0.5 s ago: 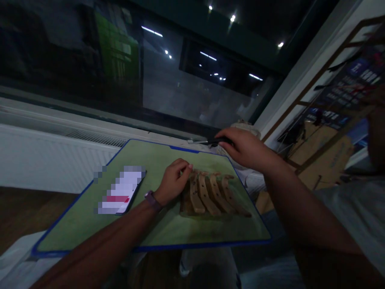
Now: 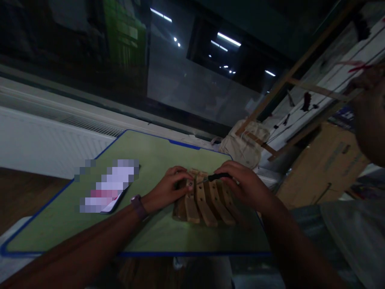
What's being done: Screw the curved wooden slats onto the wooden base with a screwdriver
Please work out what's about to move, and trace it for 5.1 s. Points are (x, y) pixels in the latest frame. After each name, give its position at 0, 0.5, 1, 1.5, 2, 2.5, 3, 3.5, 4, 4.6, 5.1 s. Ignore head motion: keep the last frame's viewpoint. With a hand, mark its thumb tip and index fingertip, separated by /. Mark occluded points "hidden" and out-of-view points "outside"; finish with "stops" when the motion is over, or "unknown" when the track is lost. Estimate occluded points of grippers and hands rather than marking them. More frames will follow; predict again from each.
black-handled screwdriver: (214, 177) (207, 169) (203, 169) (200, 170) (200, 168) (210, 169) (210, 169) (208, 170) (206, 171) (205, 171) (201, 169)
right hand: (222, 178)/(216, 177) (211, 176)/(206, 177) (210, 176)/(205, 178) (209, 175)/(201, 179) (199, 167)/(201, 168) (201, 171)/(202, 167) (198, 171)/(201, 170) (196, 171)/(202, 170) (199, 174)/(201, 170) (200, 174)/(200, 172) (199, 173)/(205, 171)

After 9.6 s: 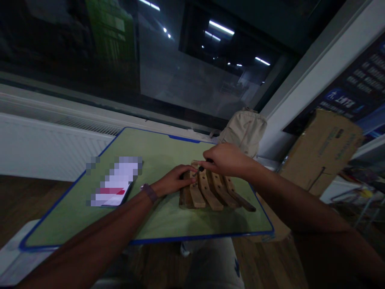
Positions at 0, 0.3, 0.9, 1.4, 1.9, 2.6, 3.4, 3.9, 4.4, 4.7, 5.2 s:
right hand: (201, 163)/(208, 164) (204, 167)/(200, 164) (199, 162)/(205, 164) (200, 165)/(204, 165) (200, 164)/(203, 162) (204, 167)/(204, 163) (205, 166)/(198, 164) (200, 166)/(201, 164) (198, 159)/(203, 160) (201, 162)/(195, 162) (202, 171)/(198, 170)

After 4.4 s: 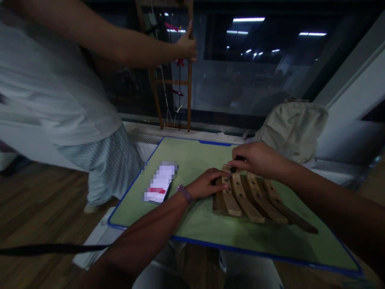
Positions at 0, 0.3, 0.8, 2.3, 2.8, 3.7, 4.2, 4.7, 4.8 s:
black-handled screwdriver: (233, 169) (231, 166) hidden (236, 164) (232, 171) (232, 170) (232, 169) (242, 168) (241, 170)
right hand: (229, 163)/(236, 164) (234, 167)/(227, 166) (235, 176)/(230, 175) (235, 171)/(233, 164) (230, 166)/(232, 161) (228, 171)/(234, 167) (234, 173)/(234, 169) (245, 170)/(245, 171) (244, 170)/(244, 171)

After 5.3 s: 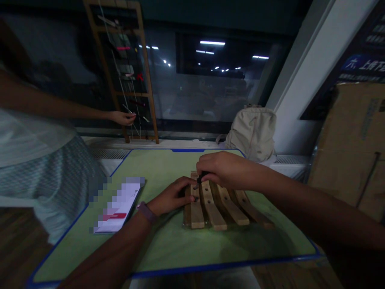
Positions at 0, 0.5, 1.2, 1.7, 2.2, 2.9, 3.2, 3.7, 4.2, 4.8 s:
black-handled screwdriver: (200, 177) (200, 175) (199, 171) (194, 171) (196, 172) (197, 174) (198, 174) (203, 176) hidden hidden
right hand: (204, 180)/(203, 181) (204, 188)/(192, 186) (200, 172)/(196, 167) (192, 174)/(190, 170) (189, 177)/(192, 176) (199, 177)/(195, 176) (192, 171)/(197, 169) (196, 171)/(206, 170) (193, 178)/(201, 171) (198, 181)/(190, 174)

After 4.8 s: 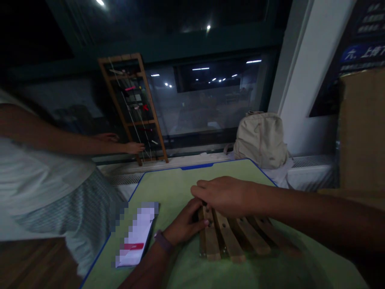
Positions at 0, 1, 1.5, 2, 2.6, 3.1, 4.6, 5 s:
left hand: (210, 221)/(211, 203) (210, 223)/(211, 206) (211, 228)/(213, 203) (210, 227)/(212, 201) (208, 229)/(212, 203) (208, 236)/(212, 203) (204, 220)/(213, 205) (207, 226)/(212, 203)
right hand: (208, 203)/(200, 195) (210, 204)/(207, 195) (210, 198)/(205, 190) (201, 200)/(203, 191) (212, 200)/(208, 191) (210, 201)/(204, 197) (213, 202)/(206, 205) (205, 197)/(204, 192)

